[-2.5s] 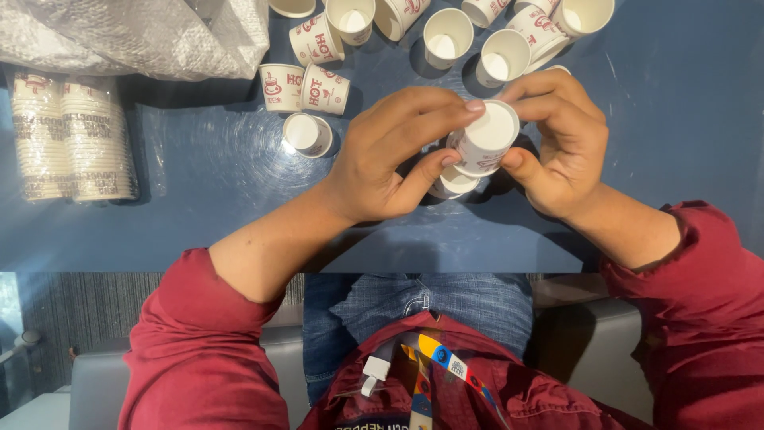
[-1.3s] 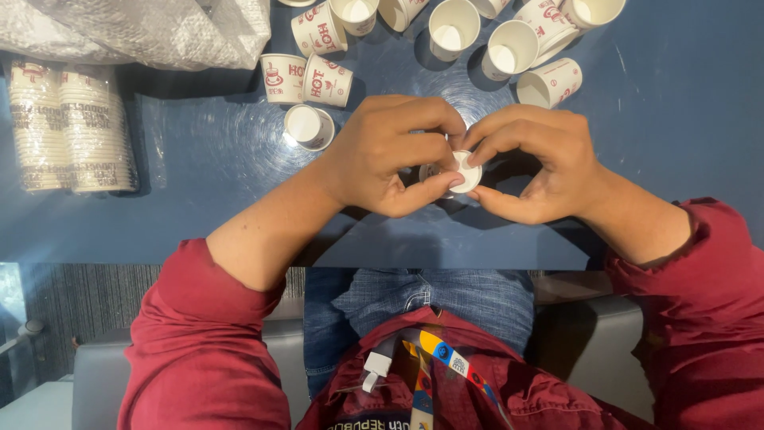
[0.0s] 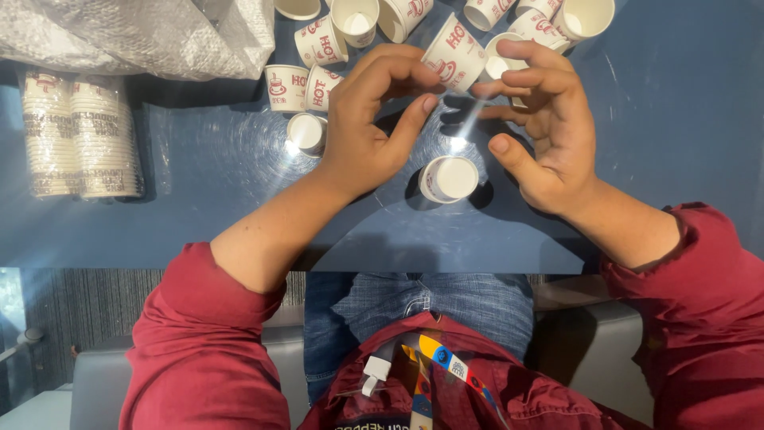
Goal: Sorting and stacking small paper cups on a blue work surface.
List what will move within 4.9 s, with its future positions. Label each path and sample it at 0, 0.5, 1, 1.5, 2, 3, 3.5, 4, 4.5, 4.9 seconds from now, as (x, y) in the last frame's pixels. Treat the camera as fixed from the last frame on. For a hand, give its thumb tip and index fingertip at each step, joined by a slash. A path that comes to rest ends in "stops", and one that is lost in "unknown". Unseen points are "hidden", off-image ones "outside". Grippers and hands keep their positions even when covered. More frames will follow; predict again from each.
white paper cup with red print: (455, 54) (457, 78) (487, 123) (496, 152) (477, 170) (457, 180) (454, 185) (456, 182) stops
left hand: (432, 98)/(428, 78) (437, 111)/(428, 70) (463, 157)/(462, 137) (461, 164)/(451, 123) (464, 191)/(469, 151) (455, 199)/(431, 184) (451, 190)/(433, 181) (448, 187)/(445, 173) (449, 137)/(452, 79) (441, 138)/(445, 77)
right hand: (494, 143)/(511, 78) (490, 156)/(508, 94) (488, 164)/(530, 100) (499, 174)/(541, 125) (486, 192)/(511, 157) (479, 177)/(488, 168) (472, 194)/(479, 185) (462, 203)/(478, 180) (484, 132)/(496, 87) (489, 125)/(497, 88)

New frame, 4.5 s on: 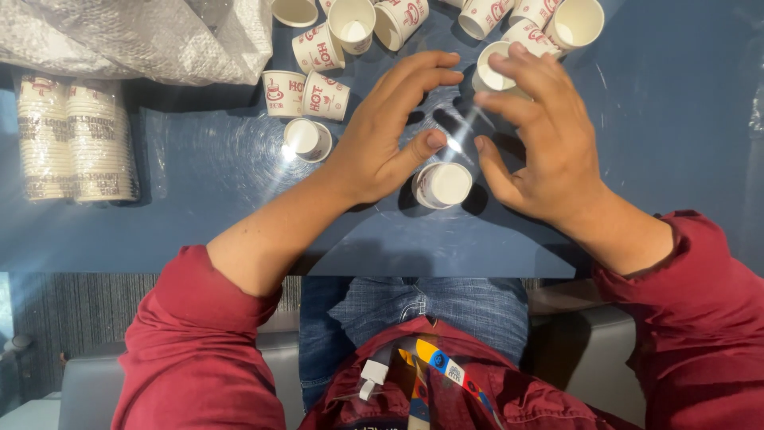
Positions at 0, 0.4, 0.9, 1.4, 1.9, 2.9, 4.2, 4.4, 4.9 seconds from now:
white paper cup with red print: (495, 67) (504, 53) (465, 98) (482, 138) (542, 95) (494, 60) (477, 82) (481, 84) (485, 83)
white paper cup with red print: (537, 93) (537, 93) (537, 93) (537, 93) (537, 93) (537, 93) (537, 93) (646, 150) outside
left hand: (446, 141)/(450, 84) (439, 141)/(443, 82) (447, 131)/(441, 76) (458, 163)/(461, 122) (464, 197)/(462, 122) (576, 226)/(588, 157) (693, 269)/(688, 181) (714, 227)/(669, 168) (713, 156)/outside
right hand: (481, 136)/(492, 92) (486, 129)/(494, 93) (476, 164)/(485, 120) (477, 156)/(503, 98) (548, 127)/(552, 63) (499, 71)/(502, 32) (469, 98)/(471, 58) (473, 99)/(472, 66) (469, 108)/(477, 67)

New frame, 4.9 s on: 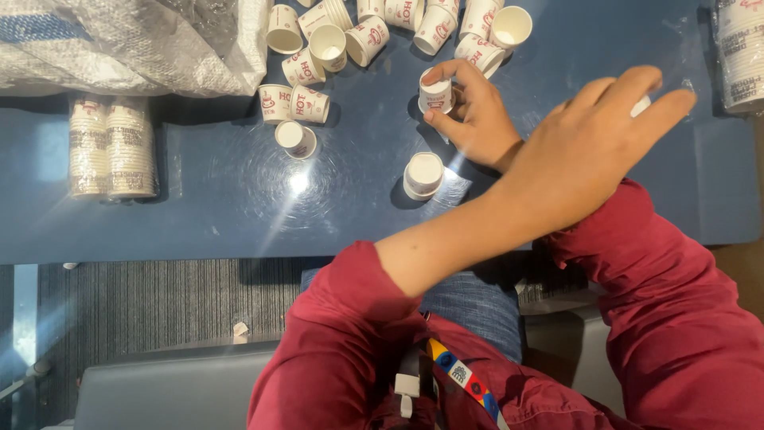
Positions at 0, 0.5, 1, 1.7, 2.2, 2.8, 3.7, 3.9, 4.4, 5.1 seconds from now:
stack of upside-down paper cups: (421, 180) (421, 180) (421, 180) (411, 176) (405, 165) (397, 157) (374, 141) stops
white paper cup with red print: (424, 172) (424, 172) (424, 172) (419, 171) (413, 161) (408, 159) (407, 153) hidden hidden hidden
white paper cup with red print: (436, 93) (467, 58) (448, 57) (445, 61) (454, 87) (450, 78) (430, 99) (421, 127) (408, 139) (403, 145)
white paper cup with red print: (637, 105) (395, 67) (375, 46) stops
left hand: (612, 134)/(653, 105) (397, 76)/(403, 37) (417, 73)/(412, 44) (402, 190)/(411, 149) (392, 180)/(413, 142) (413, 189)/(418, 122) (409, 120)/(405, 91) (416, 144)/(417, 96) (405, 165)/(408, 133) (400, 168)/(396, 145)
right hand: (429, 116)/(430, 82) (461, 72)/(478, 37) (456, 89)/(468, 47) (452, 89)/(471, 48) (442, 118)/(472, 75) (441, 110)/(461, 43) (466, 114)/(458, 77) (457, 152)/(461, 109) (439, 165)/(450, 137) (432, 163)/(439, 145)

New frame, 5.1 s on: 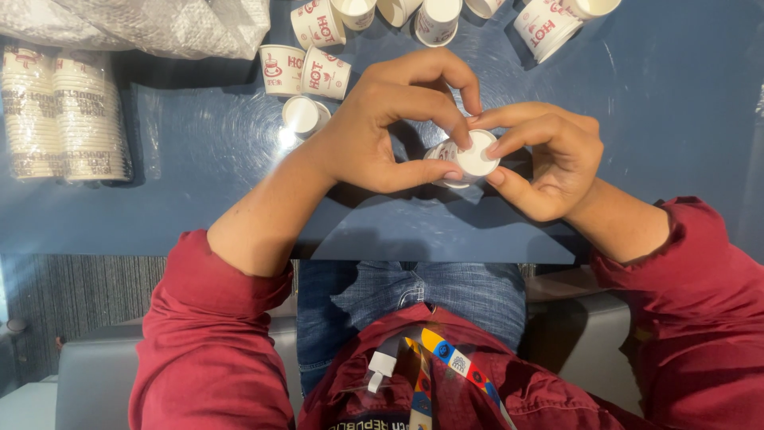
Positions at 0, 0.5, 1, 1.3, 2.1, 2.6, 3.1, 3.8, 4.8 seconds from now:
white paper cup with red print: (437, 19) (437, 19) (437, 19) outside (471, 55) (494, 127) (487, 142) (484, 139) (501, 138)
left hand: (454, 175)/(452, 146) (450, 182)/(444, 156) (452, 86)/(456, 40) (444, 92)/(472, 6) (464, 82)/(447, 30) (479, 145)/(464, 111) (482, 150)/(477, 114) (479, 149)/(469, 117) (488, 173)/(470, 143)
right hand: (487, 166)/(499, 146) (480, 168)/(489, 155) (543, 85)/(524, 49) (497, 83)/(489, 30) (519, 119)/(513, 59) (512, 155)/(527, 116) (506, 165)/(521, 145) (500, 173)/(521, 139) (483, 173)/(527, 136)

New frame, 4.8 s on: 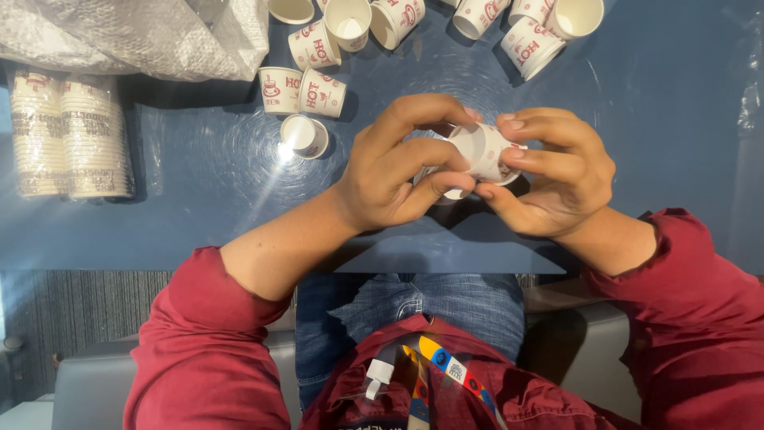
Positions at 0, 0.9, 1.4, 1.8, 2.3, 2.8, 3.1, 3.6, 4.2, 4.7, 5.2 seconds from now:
white paper cup with red print: (487, 153) (487, 161) (484, 146) (490, 137) (493, 156) (465, 192) (461, 189) (456, 187) (459, 178) stops
white paper cup with red print: (398, 19) (398, 19) (398, 19) (398, 19) (398, 19) (398, 19) (398, 19) (398, 19) (398, 19) (398, 19) (406, 33)
left hand: (476, 185)/(459, 158) (471, 167)/(473, 144) (479, 180)/(482, 123) (482, 186)/(475, 112) (474, 171)/(481, 124) (453, 221)/(453, 189) (446, 213)/(446, 184) (444, 211)/(444, 180) (443, 207)/(445, 179) (423, 78)/(417, 43) (411, 87)/(400, 43)
right hand: (474, 186)/(512, 151) (481, 202)/(526, 135) (501, 168)/(530, 134) (491, 171)/(539, 98) (511, 175)/(529, 119) (486, 201)/(494, 177) (476, 200)/(488, 178) (477, 193)/(482, 175) (449, 205)/(471, 157) (528, 119)/(538, 63) (483, 100)/(476, 63)

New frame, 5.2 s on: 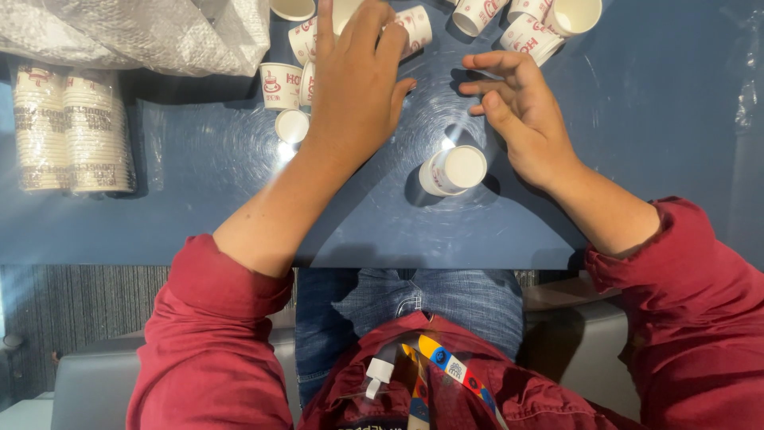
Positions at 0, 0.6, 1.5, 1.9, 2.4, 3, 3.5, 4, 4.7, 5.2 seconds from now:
white paper cup with red print: (411, 31) (466, 96) (552, 79) (538, 101) (527, 108) (495, 104) (517, 133) (498, 158) (475, 165) (467, 171)
white paper cup with red print: hidden (439, 98) (409, 53) (391, 32) stops
left hand: (414, 86)/(403, 42) (460, 126)/(456, 68) (430, 88)/(428, 51) (429, 87)/(420, 65) (471, 179)/(481, 119) (469, 148)/(459, 132) (478, 172)/(472, 105) (478, 186)/(469, 144) (460, 183)/(467, 150) (449, 184)/(457, 159)
right hand: (486, 99)/(479, 63) (468, 118)/(474, 64) (588, 84)/(568, 42) (536, 129)/(572, 63) (520, 141)/(562, 85) (509, 143)/(539, 100) (512, 170)/(562, 133) (514, 176)/(528, 144) (477, 193)/(497, 157) (469, 192)/(487, 168)

